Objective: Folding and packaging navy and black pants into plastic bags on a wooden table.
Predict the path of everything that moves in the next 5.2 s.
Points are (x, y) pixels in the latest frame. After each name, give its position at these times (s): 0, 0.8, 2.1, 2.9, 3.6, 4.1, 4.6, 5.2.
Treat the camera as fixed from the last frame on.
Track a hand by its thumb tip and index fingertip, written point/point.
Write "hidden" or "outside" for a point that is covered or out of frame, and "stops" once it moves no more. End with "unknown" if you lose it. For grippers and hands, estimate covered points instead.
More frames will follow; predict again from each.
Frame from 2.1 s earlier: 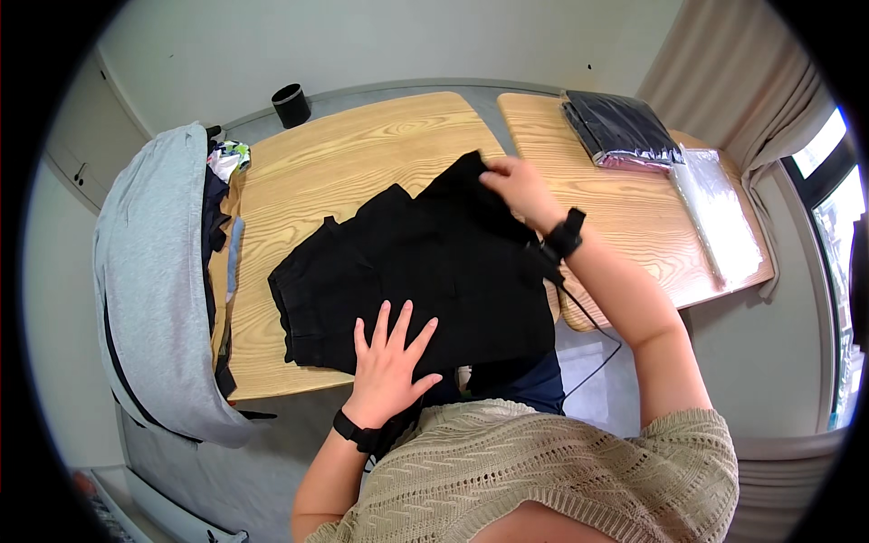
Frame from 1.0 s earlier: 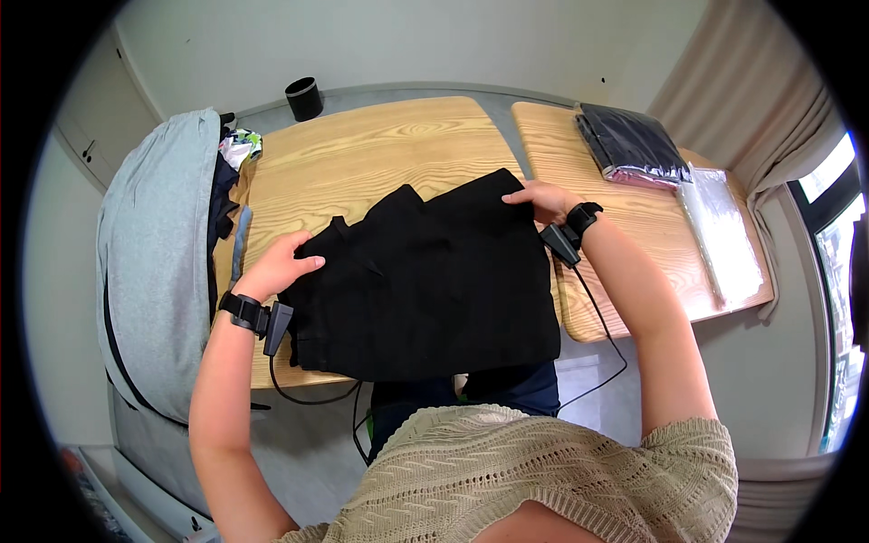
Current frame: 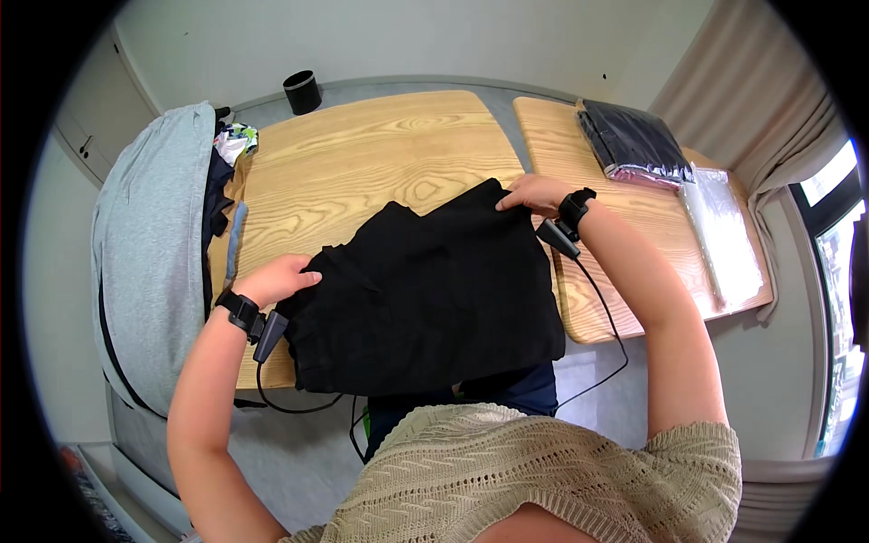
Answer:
black pants: (428, 300) (427, 299) (445, 301) (447, 301) (444, 306) (441, 304) (425, 295) (408, 301)
left hand: (316, 277)/(312, 282) (321, 281)/(311, 267) (432, 225)/(440, 218) (438, 239)/(439, 218) (433, 261)/(443, 217) (436, 261)/(445, 218) (396, 400)/(414, 343) (338, 376)/(370, 340)
right hand: (498, 206)/(500, 209) (491, 187)/(501, 187) (542, 291)/(552, 289) (554, 332)/(568, 339) (492, 256)/(475, 226) (491, 264)/(479, 230) (494, 267)/(485, 233) (503, 364)/(482, 334)

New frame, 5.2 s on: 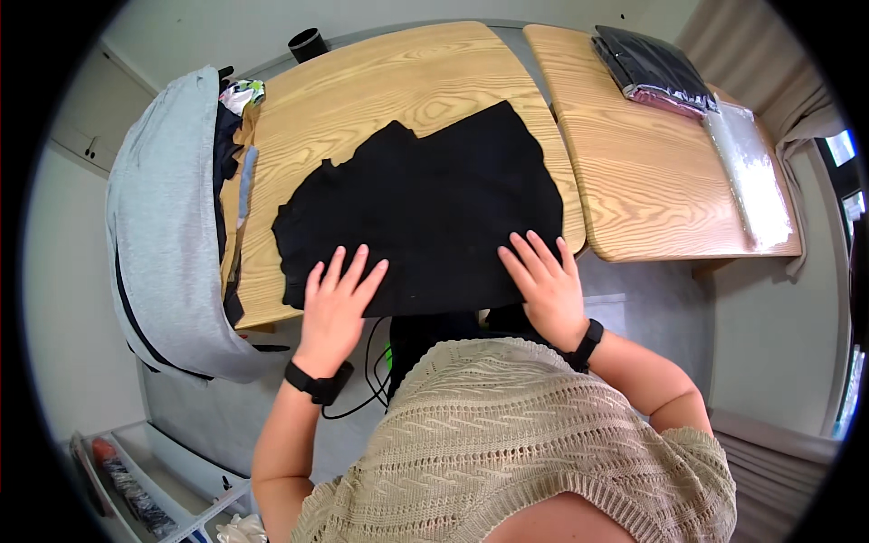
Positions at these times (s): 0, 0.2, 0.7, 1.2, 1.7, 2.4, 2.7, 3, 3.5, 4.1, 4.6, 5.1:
black pants: (424, 221) (416, 224) (412, 213) (410, 214) (400, 213) (458, 181) (467, 202) (472, 195) (482, 176) stops
clear plastic bag: (750, 176) (750, 176) (750, 176) (750, 176) (750, 176) (750, 176) (750, 176) (750, 176) (750, 176) (747, 170) (747, 153) (639, 163)
left hand: (352, 304)/(384, 262) (337, 308)/(369, 267) (332, 299)/(363, 257) (289, 249)/(279, 247) (273, 248)/(270, 218) (516, 224)/(502, 183) (452, 274)/(458, 222) (459, 294)/(466, 241) (456, 281)/(459, 238) (474, 260)/(471, 214) (484, 257)/(482, 212) (486, 233)/(477, 175)
right hand: (526, 285)/(501, 251) (544, 294)/(521, 265) (561, 237)/(541, 216) (400, 272)/(397, 227) unknown

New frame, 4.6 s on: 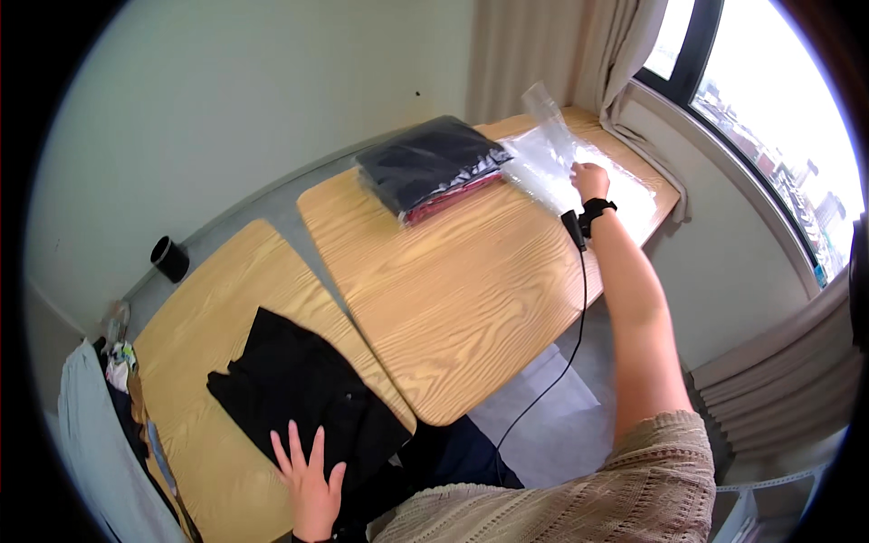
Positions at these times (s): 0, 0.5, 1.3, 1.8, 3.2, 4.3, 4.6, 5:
black pants: (301, 399) (301, 399) (301, 399) (303, 408) (419, 362) (367, 471) (358, 477) (353, 490)
clear plastic bag: (559, 163) (390, 350) (270, 452) (263, 473) (246, 412) (234, 403) (228, 409) (227, 410)
left hand: (342, 467)/(319, 433) (307, 480)/(279, 433) (251, 513)/(237, 494) (253, 535)/(238, 518) (327, 490)/(306, 464) (275, 471)/(242, 438) (275, 478)/(243, 440) (267, 473)/(229, 441)
right hand: (572, 163)/(570, 170) (330, 356)/(334, 354) (313, 326)/(319, 299) (310, 350)/(320, 348) (484, 311)/(464, 309) (416, 444)/(398, 420) (402, 437)/(384, 415) (397, 450)/(382, 426)

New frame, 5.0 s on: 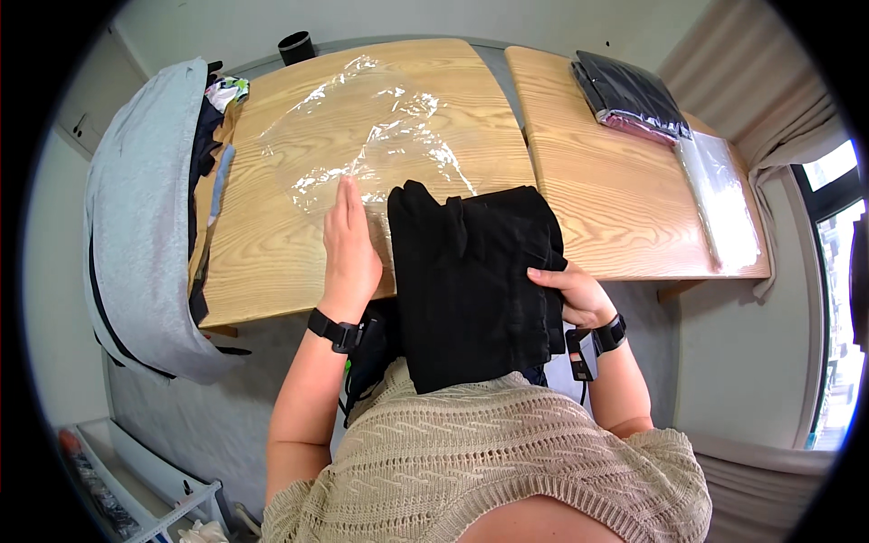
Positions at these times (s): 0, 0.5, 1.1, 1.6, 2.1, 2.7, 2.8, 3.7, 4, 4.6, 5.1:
black pants: (474, 285) (480, 227) (475, 229) (468, 230) (473, 223) (472, 200) (474, 199) (466, 188) (461, 184) (440, 197) (410, 218)
clear plastic bag: (372, 152) (361, 147) (366, 148) (362, 151) (358, 153) (347, 154) (348, 153) (338, 147) stops
left hand: (355, 238)/(351, 181) (363, 256)/(379, 202) (361, 252)/(372, 220) (364, 253)/(367, 228) (365, 252)/(367, 228) (381, 243)/(377, 209) (383, 242)/(379, 208) (392, 241)/(389, 199) (388, 244)/(395, 203) (374, 250)/(360, 206) (322, 256)/(301, 220)
right hand: (532, 275)/(519, 252) (538, 219)/(518, 217) (527, 219)/(530, 199) (500, 256)/(552, 202) (425, 296)/(399, 263) (436, 243)/(418, 206) (437, 240)/(419, 201) (405, 224)/(384, 195) (394, 221)/(372, 189) (498, 263)/(479, 200) (445, 290)/(424, 227)

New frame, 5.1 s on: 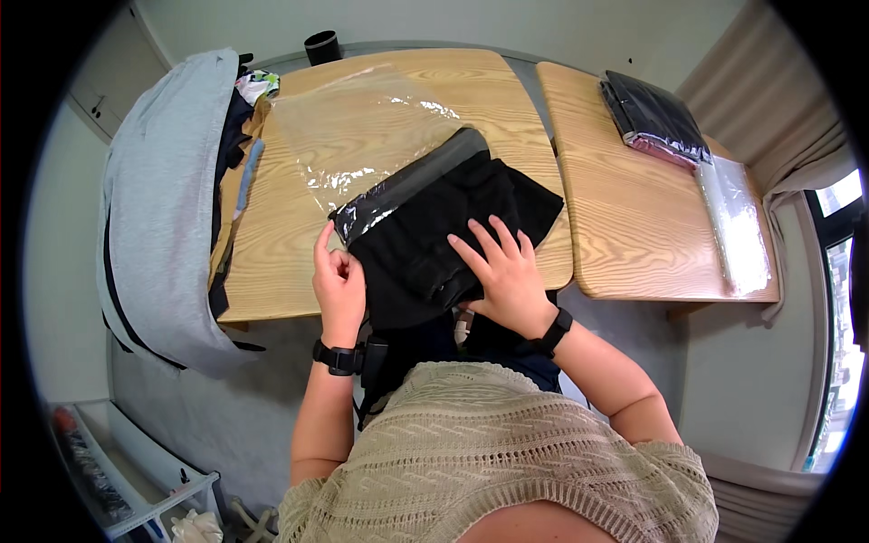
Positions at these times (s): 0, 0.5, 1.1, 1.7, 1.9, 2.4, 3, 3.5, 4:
black pants: (441, 228) (425, 226) (413, 235) (410, 213) (408, 210) (408, 218) stops
clear plastic bag: (380, 152) (375, 149) (379, 156) (379, 156) (376, 155) (376, 151) (404, 152) (398, 161) (401, 158)
left hand: (350, 259)/(331, 223) (315, 285)/(301, 263) (441, 287)/(426, 256) (444, 293)/(434, 281) (440, 283)/(431, 283) (447, 283)/(420, 287) (429, 273)/(416, 268) (433, 283)/(418, 257) (310, 233)/(309, 236)
right hand: (471, 301)/(456, 238) (453, 258)/(443, 223) (440, 281)/(423, 237) (424, 258)/(391, 216) (422, 257)/(392, 212) (474, 167)/(479, 149) (501, 206)/(509, 212) (366, 284)/(351, 220) (389, 254)/(361, 221)

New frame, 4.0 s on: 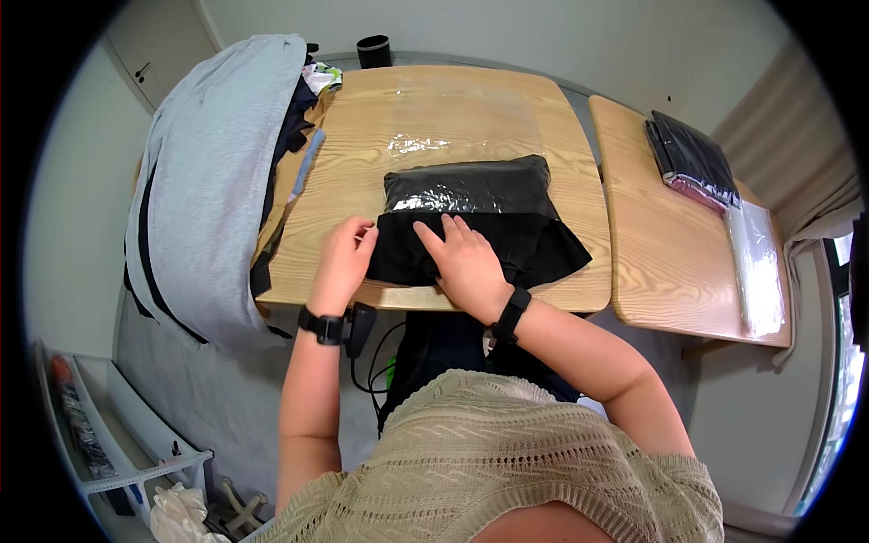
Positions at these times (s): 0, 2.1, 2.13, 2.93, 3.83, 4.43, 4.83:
black pants: (475, 224) (460, 176) (460, 175) (452, 163) (431, 121) (439, 145) (441, 144)
clear plastic bag: (466, 170) (440, 159) (440, 160) (441, 158) (440, 160) (444, 174) (446, 184)
left hand: (371, 227)/(367, 230) (413, 234)/(405, 242) (430, 240)/(422, 243) (489, 277)/(468, 236) (486, 292)/(466, 253) unknown
right hand: (445, 259)/(424, 223) (465, 206)/(459, 180) (464, 201)/(458, 177) (447, 211)/(423, 176) (432, 145)/(414, 125) (431, 179)/(419, 151) (463, 138)/(471, 119)

